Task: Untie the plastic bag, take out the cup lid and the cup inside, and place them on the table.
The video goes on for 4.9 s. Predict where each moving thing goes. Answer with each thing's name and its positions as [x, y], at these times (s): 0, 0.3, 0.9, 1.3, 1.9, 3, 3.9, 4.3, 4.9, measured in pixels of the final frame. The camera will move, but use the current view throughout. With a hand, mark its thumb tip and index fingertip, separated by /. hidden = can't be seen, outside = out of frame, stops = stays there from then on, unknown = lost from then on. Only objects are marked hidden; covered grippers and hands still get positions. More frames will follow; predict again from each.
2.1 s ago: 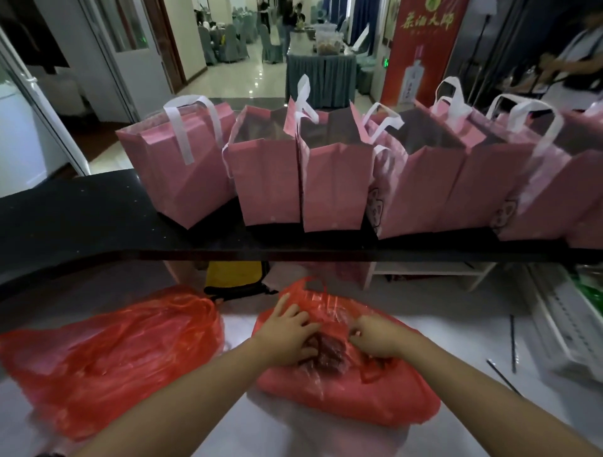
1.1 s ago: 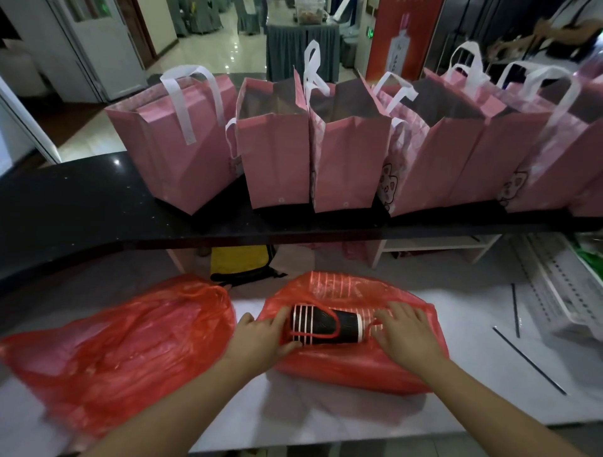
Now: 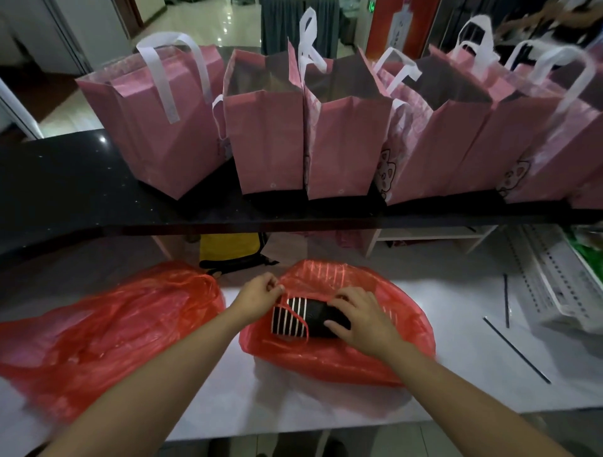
red plastic bag: [339, 335] [342, 335] [332, 350] [332, 350] [332, 350] [332, 350] [332, 350] [332, 350] [340, 343]
short stack of black paper cups: [309, 318] [307, 319] [328, 263] [282, 284] outside hidden hidden hidden hidden
left hand: [283, 286]/[276, 291] [264, 289]/[261, 293] [291, 272]/[294, 248] [272, 323]/[269, 265] outside unknown
right hand: [328, 323]/[330, 302] [322, 340]/[318, 296] [335, 293]/[353, 255] [291, 321]/[300, 269] outside unknown

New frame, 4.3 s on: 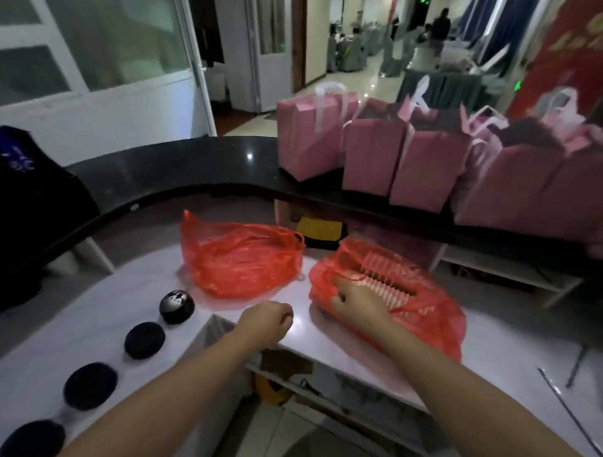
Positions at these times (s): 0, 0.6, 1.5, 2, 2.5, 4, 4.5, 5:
short stack of brown ribbed paper cups: [391, 267] [391, 267] [391, 267] [391, 267] [396, 268] [406, 264] [394, 224] [304, 208]
left hand: [286, 314]/[288, 321] [372, 259]/[373, 257] [391, 246]/[386, 252] [373, 255]/[371, 262] [364, 271]/[359, 273] [392, 272]/[396, 257] [390, 241]/[384, 220] [310, 236]/[294, 210]
right hand: [331, 295]/[332, 299] [399, 284]/[400, 290] [436, 272]/[436, 277] [444, 285]/[439, 286] [403, 277]/[407, 268] [421, 271]/[431, 253] [389, 226]/[403, 219] [297, 215]/[310, 190]

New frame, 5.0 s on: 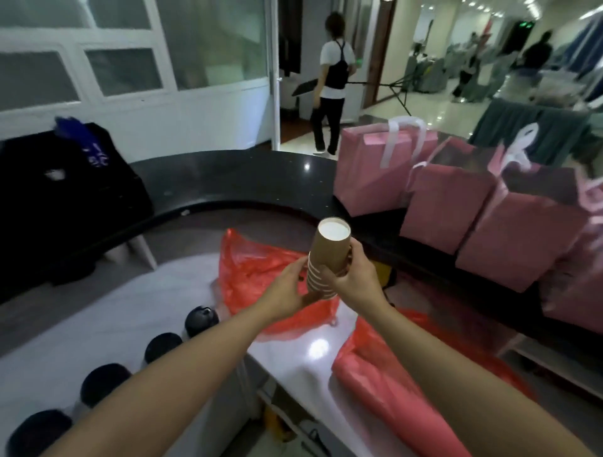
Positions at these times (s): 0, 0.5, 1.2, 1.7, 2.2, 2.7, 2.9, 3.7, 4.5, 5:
short stack of brown ribbed paper cups: [328, 258] [118, 292] outside outside outside outside hidden hidden hidden hidden
left hand: [330, 294]/[317, 257] [109, 325]/[104, 294] outside outside [51, 382]/[40, 404] [207, 363]/[189, 376] [288, 358]/[271, 372] [416, 390]/[424, 387] [450, 402]/[467, 381] [464, 412]/[474, 392]
right hand: [317, 269]/[339, 238] [102, 305]/[120, 272] outside outside [99, 342]/[110, 354] [256, 348]/[265, 357] [342, 352]/[352, 367] [476, 440]/[469, 436] [518, 425]/[505, 399] [515, 419]/[505, 401]

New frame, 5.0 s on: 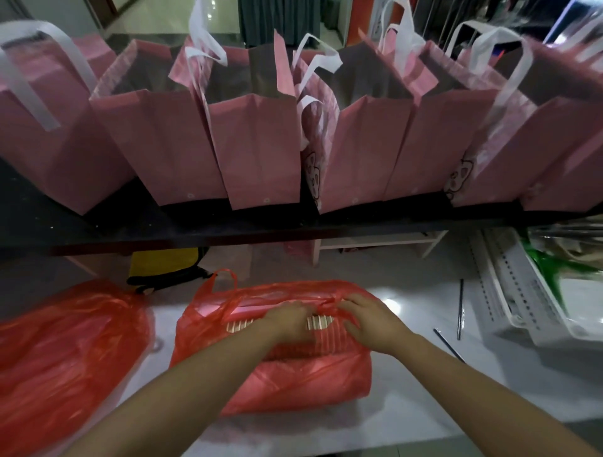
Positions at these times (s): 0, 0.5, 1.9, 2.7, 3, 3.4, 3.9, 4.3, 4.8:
red plastic bag: [278, 347] [273, 353] [287, 354] [283, 372] [274, 377] [276, 368] [276, 361] [226, 343] [220, 372]
tall stack of tan paper cups: [292, 335] [292, 335] [292, 335] [295, 340] [294, 342] [289, 328] [291, 323] [313, 312] [325, 302]
left hand: [314, 341]/[317, 311] [305, 365]/[312, 354] [341, 385]/[351, 357] [338, 439]/[343, 401] [307, 453]/[329, 416] [305, 449]/[334, 398] [327, 436]/[344, 405] [281, 396]/[301, 348] [268, 287]/[269, 296]
right hand: [347, 320]/[337, 307] [327, 306]/[322, 302] [361, 358]/[354, 342] [335, 378]/[326, 334] [332, 389]/[324, 330] [327, 354]/[321, 306] [320, 339]/[317, 300] [359, 317]/[358, 294] [389, 319]/[382, 300]

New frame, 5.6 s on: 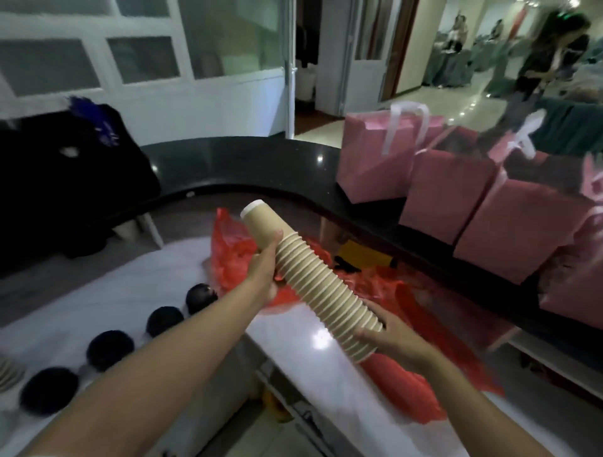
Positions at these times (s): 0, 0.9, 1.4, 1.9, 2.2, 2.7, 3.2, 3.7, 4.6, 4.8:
red plastic bag: [410, 335] [410, 335] [410, 335] [410, 335] [410, 335] [410, 335] [393, 328] [398, 325] [373, 332] [368, 335]
tall stack of tan paper cups: [309, 280] outside [18, 308] [19, 313] stops
tall stack of white paper cups: [392, 386] [392, 386] [392, 386] [392, 386] [392, 386] [392, 386] [392, 386] [392, 386] [392, 386] [378, 342]
left hand: [287, 229]/[286, 242] outside outside outside outside [205, 334]/[196, 344] [392, 361]/[396, 342] [375, 396]/[385, 390] [363, 421]/[368, 415] [359, 414]/[363, 410]
right hand: [352, 337]/[352, 304] outside/[1, 311] [21, 348]/[25, 315] [69, 322]/[61, 325] [91, 320]/[81, 324] [257, 313]/[266, 322] [439, 344]/[452, 360] [445, 363]/[457, 374] [407, 402]/[423, 393] [398, 404]/[412, 372]

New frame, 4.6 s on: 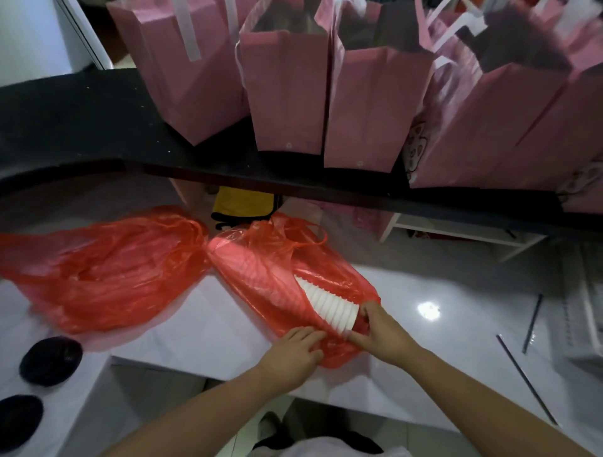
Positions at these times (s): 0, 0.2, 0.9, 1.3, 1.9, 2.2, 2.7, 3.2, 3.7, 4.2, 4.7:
red plastic bag: [292, 285] [290, 287] [275, 283] [292, 296] [294, 291] [290, 291] [290, 291] [290, 291] [290, 291] hidden hidden
tall stack of white paper cups: [297, 290] [300, 292] [317, 276] [361, 286] [428, 278] [396, 276] [255, 296] outside outside outside outside
left hand: [313, 368]/[316, 360] [307, 364]/[311, 356] [240, 305]/[239, 299] [277, 286]/[274, 274] [298, 249]/[292, 254] [302, 232]/[303, 239] [194, 241]/[185, 244] outside unknown
right hand: [344, 334]/[356, 315] [338, 339]/[342, 300] [364, 298]/[358, 280] [409, 301]/[396, 285] [480, 295]/[449, 283] [459, 301]/[424, 280] [341, 337]/[318, 287] outside outside outside outside

